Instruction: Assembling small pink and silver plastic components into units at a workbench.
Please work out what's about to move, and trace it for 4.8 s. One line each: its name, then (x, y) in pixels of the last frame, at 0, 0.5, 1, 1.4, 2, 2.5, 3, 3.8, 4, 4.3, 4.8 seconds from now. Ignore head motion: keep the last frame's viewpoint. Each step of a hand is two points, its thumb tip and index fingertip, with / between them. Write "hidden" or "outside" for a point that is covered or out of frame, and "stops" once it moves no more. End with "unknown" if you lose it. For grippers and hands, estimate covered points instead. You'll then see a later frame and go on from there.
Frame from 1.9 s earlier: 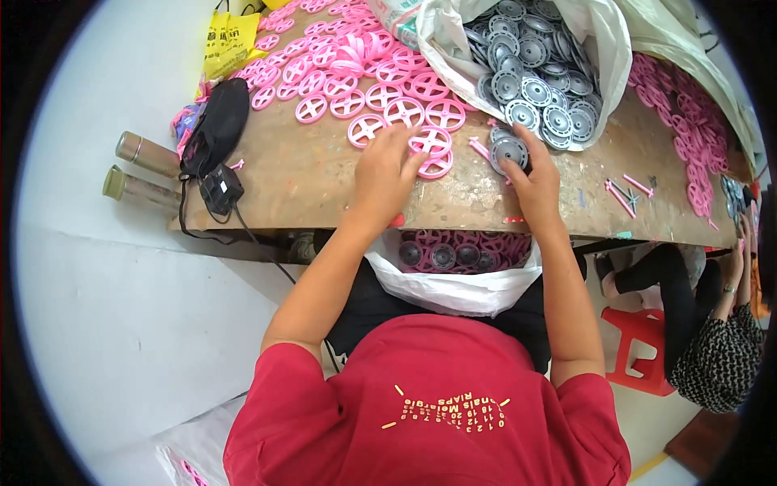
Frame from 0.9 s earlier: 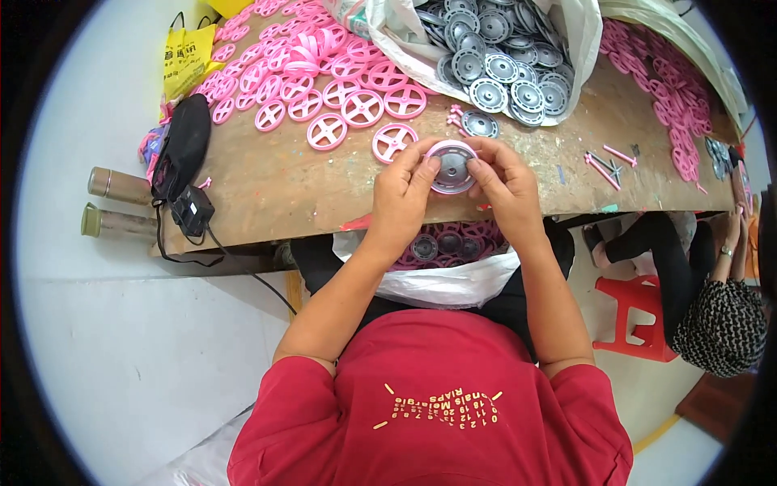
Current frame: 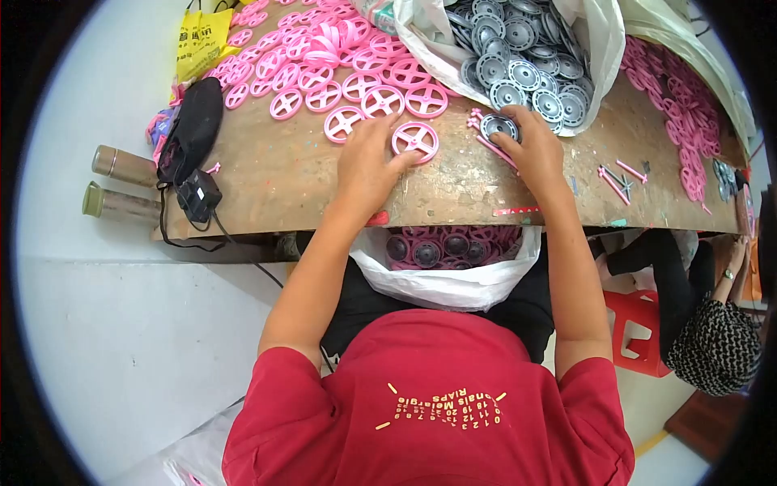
pink spoked wheel: (415, 142) (463, 142) (476, 179) (446, 227) hidden hidden hidden hidden hidden hidden hidden
silver plastic hubcap: (499, 129) (473, 146) (476, 179) (447, 233) hidden hidden hidden hidden hidden hidden hidden
pink spoked wheel: (426, 100) (426, 100) (426, 100) (426, 100) (431, 98) (465, 157) (473, 182) hidden hidden hidden hidden
silver plastic hubcap: (509, 97) (509, 97) (509, 97) (509, 97) (527, 94) (466, 158) (473, 184) hidden hidden hidden hidden
pink spoked wheel: (382, 103) (382, 103) (382, 103) (382, 103) (382, 103) (382, 103) (382, 103) (380, 102) (438, 115) (462, 143) (470, 154)
silver plastic hubcap: hidden hidden hidden hidden (497, 82) (497, 82) (497, 82) (517, 88) (467, 118) (462, 148) (472, 155)
left hand: (409, 152)/(397, 125) (440, 147)/(442, 146) (466, 182)/(469, 155) (435, 234)/(450, 199) (431, 119)/(425, 112) (453, 155)/(455, 134) (459, 174)/(466, 158) (385, 116)/(380, 110) (417, 119)/(422, 117) (446, 143)/(448, 129) (458, 164)/(455, 141)
right hand: (500, 132)/(509, 111) (485, 152)/(491, 123) (491, 171)/(488, 160) (491, 171)/(493, 156) (526, 106)/(532, 85) (485, 152)/(480, 125) (490, 167)/(484, 159) (513, 97)/(518, 82) (480, 122)/(481, 99) (482, 144)/(482, 121) (487, 152)/(483, 136)

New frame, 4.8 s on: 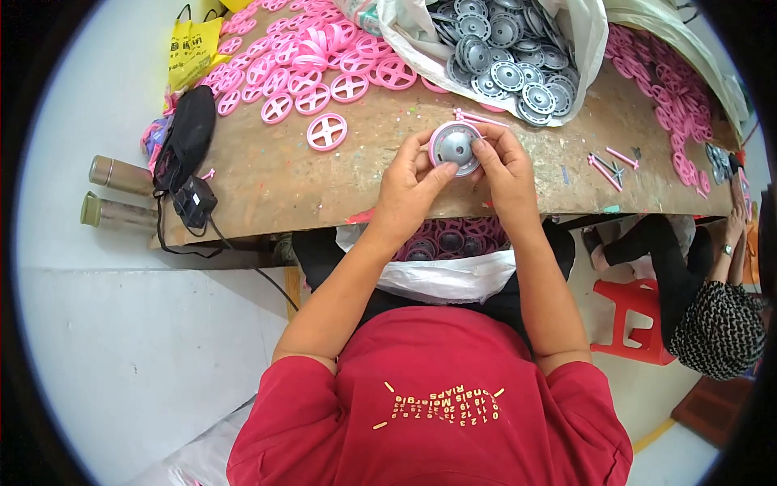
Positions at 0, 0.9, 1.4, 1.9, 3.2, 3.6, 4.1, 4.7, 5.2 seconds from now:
pink spoked wheel: (327, 131) (319, 130) (367, 151) (439, 162) hidden hidden hidden hidden hidden
silver plastic hubcap: (506, 75) (509, 78) (440, 138) (440, 162) hidden hidden hidden hidden hidden
pink spoked wheel: (396, 72) (396, 72) (396, 72) (396, 72) (392, 73) (400, 107) (452, 151) (453, 166) (426, 243)
silver plastic hubcap: hidden hidden (490, 78) (490, 78) (489, 82) (497, 86) (454, 152) (454, 171) (430, 245)
silver plastic hubcap: (539, 98) (539, 98) (539, 98) (539, 98) (539, 98) (539, 98) (539, 98) (539, 98) (509, 83)
left hand: (445, 158)/(440, 136) (331, 148)/(323, 134) (370, 144)/(360, 126) (426, 142)/(431, 133) (398, 80)/(385, 56) (397, 114)/(390, 96) (440, 149)/(438, 136) (449, 180)/(444, 146) (402, 216)/(405, 177)
right hand: (473, 144)/(468, 129) (508, 80)/(512, 56) (460, 138)/(458, 110) (456, 160)/(453, 137) (494, 94)/(502, 68) (505, 91)/(511, 75) (480, 144)/(479, 132) (470, 172)/(469, 149) (506, 91)/(515, 69)

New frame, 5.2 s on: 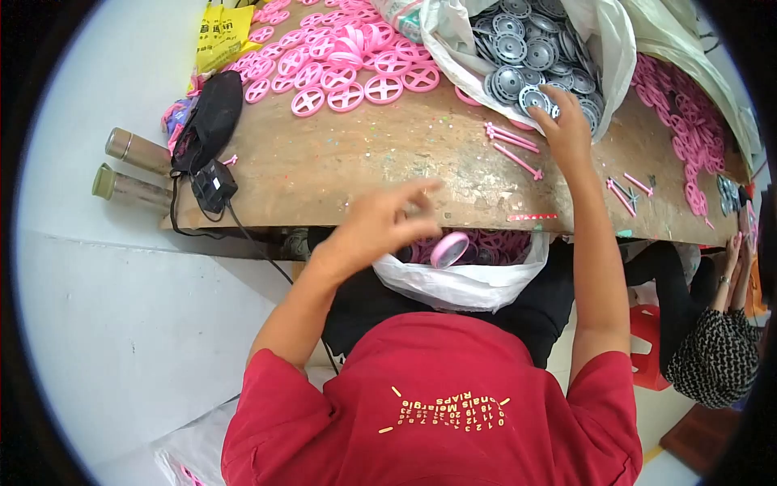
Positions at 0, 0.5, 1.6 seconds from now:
pink spoked wheel: (384, 89) (384, 94) (469, 166)
silver plastic hubcap: (537, 102) (554, 102) (468, 167)
left hand: (427, 222)/(433, 184) (384, 97)/(372, 71) (458, 148)/(464, 142)
right hand: (533, 110)/(543, 89) (558, 110)/(560, 100) (479, 168)/(478, 149)

